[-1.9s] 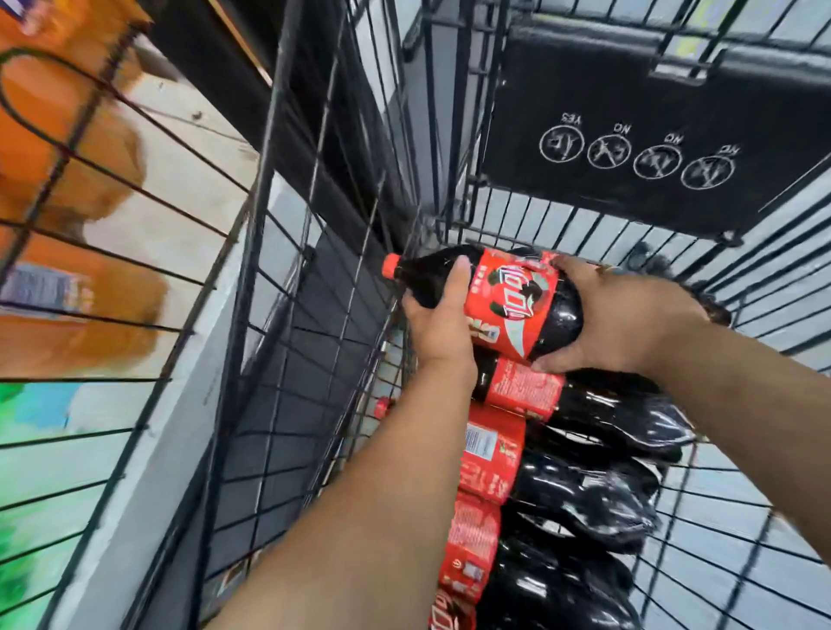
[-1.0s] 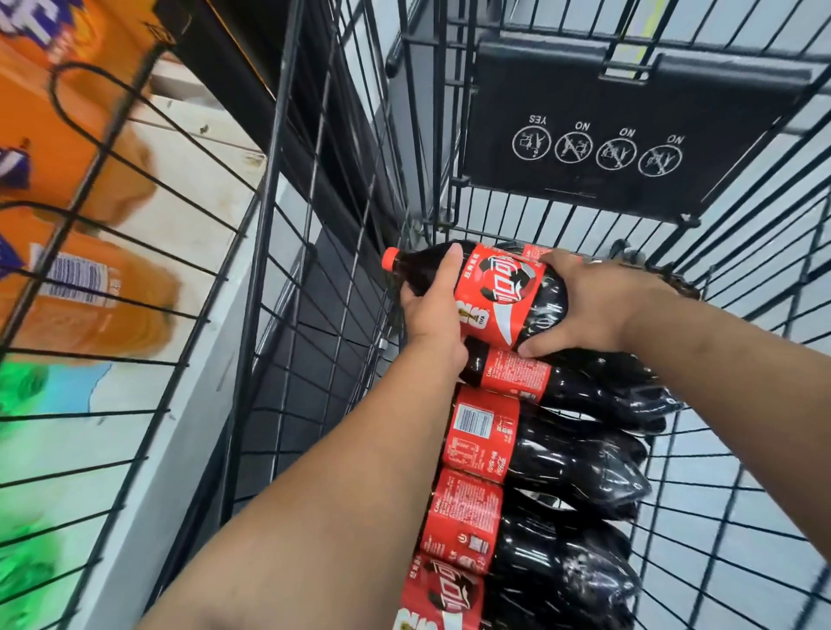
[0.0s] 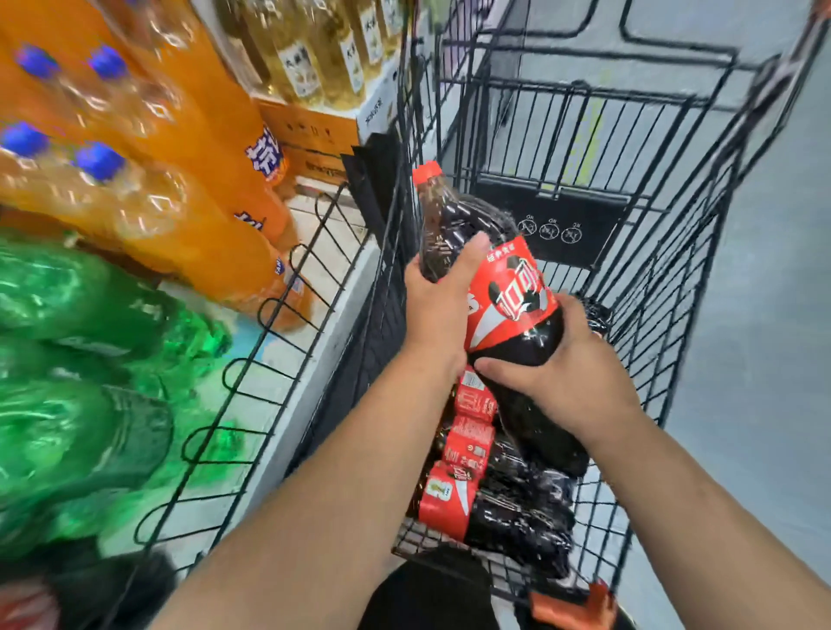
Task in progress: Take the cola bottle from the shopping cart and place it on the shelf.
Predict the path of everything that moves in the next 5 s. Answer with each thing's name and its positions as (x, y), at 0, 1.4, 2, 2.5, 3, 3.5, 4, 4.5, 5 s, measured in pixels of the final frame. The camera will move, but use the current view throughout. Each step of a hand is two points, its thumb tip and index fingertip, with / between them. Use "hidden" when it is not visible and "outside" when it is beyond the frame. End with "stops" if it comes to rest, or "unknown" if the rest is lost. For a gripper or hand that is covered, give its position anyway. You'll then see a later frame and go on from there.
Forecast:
large cola bottle with red label: (512, 318) outside outside outside outside outside outside outside outside

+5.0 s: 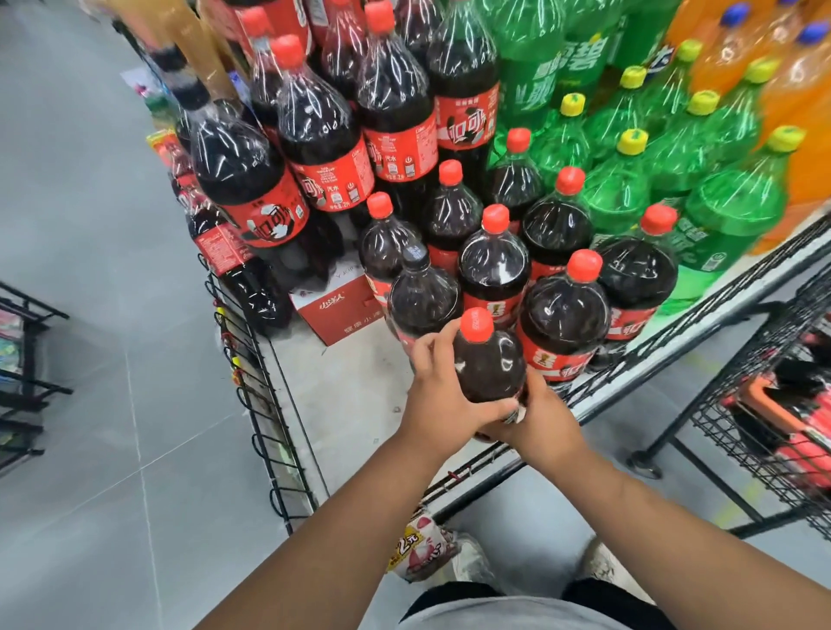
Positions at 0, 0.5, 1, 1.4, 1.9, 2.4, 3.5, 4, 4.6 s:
large cola bottle with red label: hidden hidden outside outside outside outside outside (830, 476) outside
left hand: (512, 412)/(463, 321) (506, 389)/(465, 298) outside outside outside outside (807, 412)/(755, 415) (783, 409)/(750, 424) outside/(785, 386)
right hand: (475, 429)/(505, 371) (514, 417)/(540, 332) outside outside outside outside outside outside outside

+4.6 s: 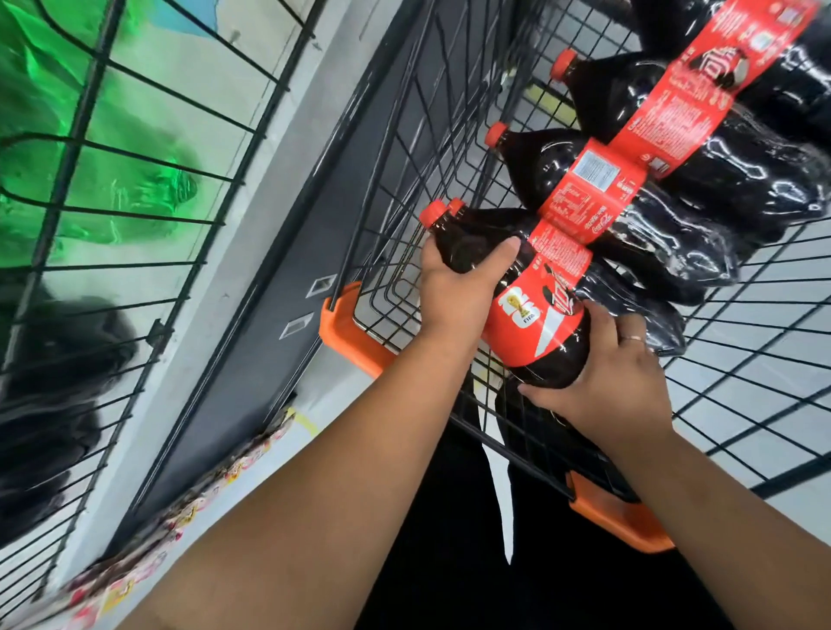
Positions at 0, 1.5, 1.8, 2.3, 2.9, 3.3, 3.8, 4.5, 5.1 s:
large cola bottle with red label: (545, 331) (733, 524) hidden hidden hidden hidden hidden outside outside
right hand: (521, 396)/(588, 309) (557, 559)/(764, 325) unknown

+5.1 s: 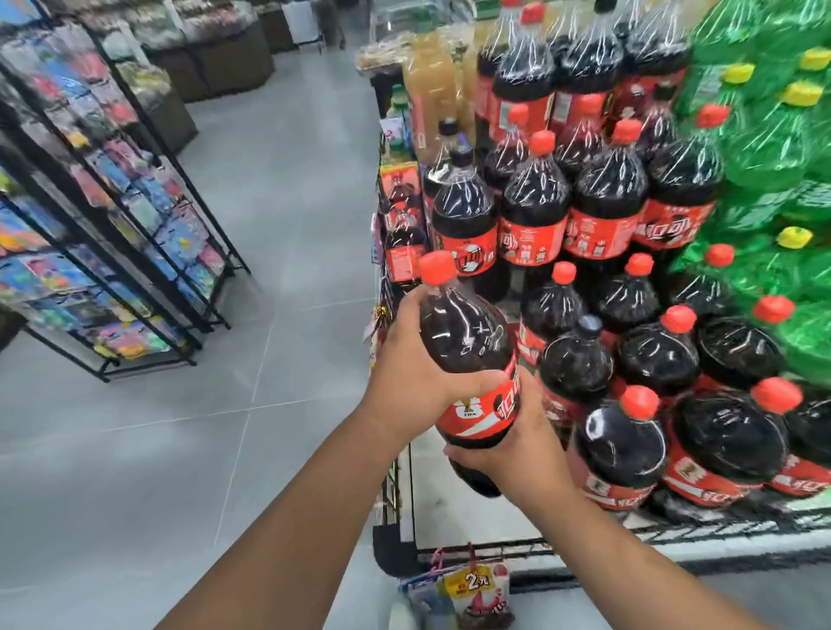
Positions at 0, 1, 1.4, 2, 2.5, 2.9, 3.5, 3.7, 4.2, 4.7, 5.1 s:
large cola bottle with red label: (473, 386) (518, 404) (524, 398) (536, 383) (537, 373) (533, 360) (508, 357) (508, 357) (508, 357) hidden hidden
left hand: (506, 384)/(445, 290) (487, 381)/(484, 306) (486, 372)/(487, 307) (491, 359)/(490, 287) (485, 356)/(483, 286) (456, 340)/(463, 287) (567, 279)/(594, 160) outside unknown
right hand: (441, 453)/(494, 366) (442, 397)/(494, 376) (450, 381)/(506, 361) (458, 373)/(519, 361) (453, 365)/(511, 353) (451, 369)/(496, 338) (577, 318)/(688, 214) outside unknown

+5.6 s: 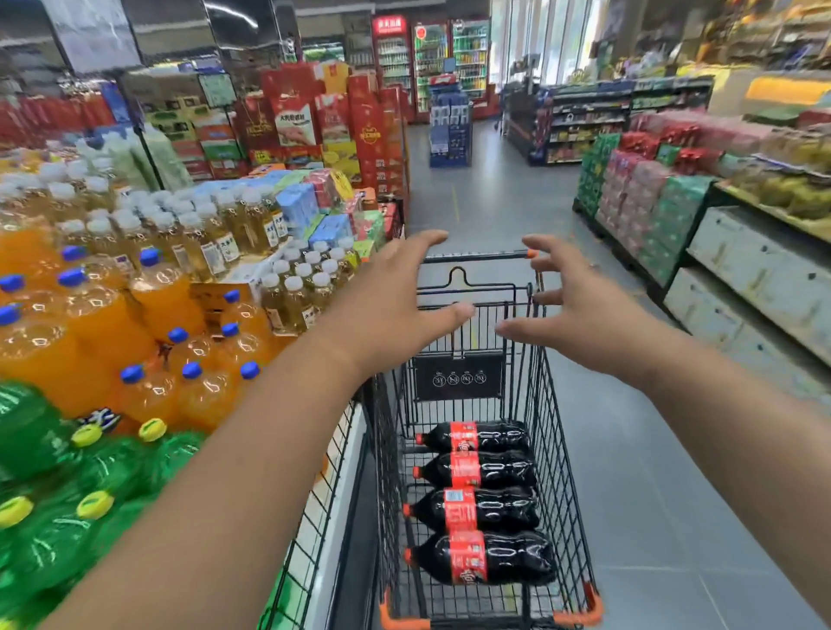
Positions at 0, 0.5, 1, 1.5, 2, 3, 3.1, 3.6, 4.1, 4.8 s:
large cola bottle with red label: (484, 557) (484, 557) (484, 557) (484, 557) (482, 545) (481, 559) (479, 555) (471, 498) (457, 411) (491, 333)
left hand: (473, 305)/(448, 231) (494, 316)/(463, 278) (462, 415)/(425, 388) (456, 503)/(423, 487) (448, 531)/(419, 539) (446, 533)/(431, 553) (445, 527)/(428, 548) (449, 456)/(424, 472) (442, 365)/(412, 375) (446, 267)/(382, 275)
right hand: (493, 323)/(521, 236) (510, 334)/(511, 283) (475, 425)/(468, 381) (469, 520)/(463, 480) (480, 567)/(477, 527) (482, 579)/(476, 540) (481, 576)/(475, 537) (472, 526)/(471, 484) (457, 445)/(461, 398) (484, 383)/(454, 316)

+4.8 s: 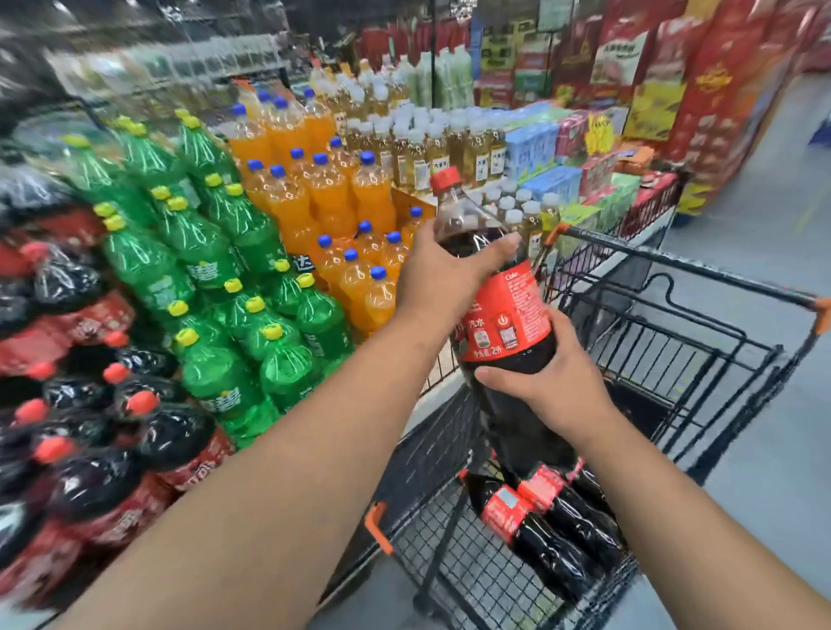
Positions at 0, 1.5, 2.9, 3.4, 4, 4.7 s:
large cola bottle with red label: (506, 331) outside outside outside outside outside
left hand: (513, 238)/(456, 222) outside outside outside outside outside
right hand: (474, 379)/(524, 303) outside outside outside outside outside/(1, 561)

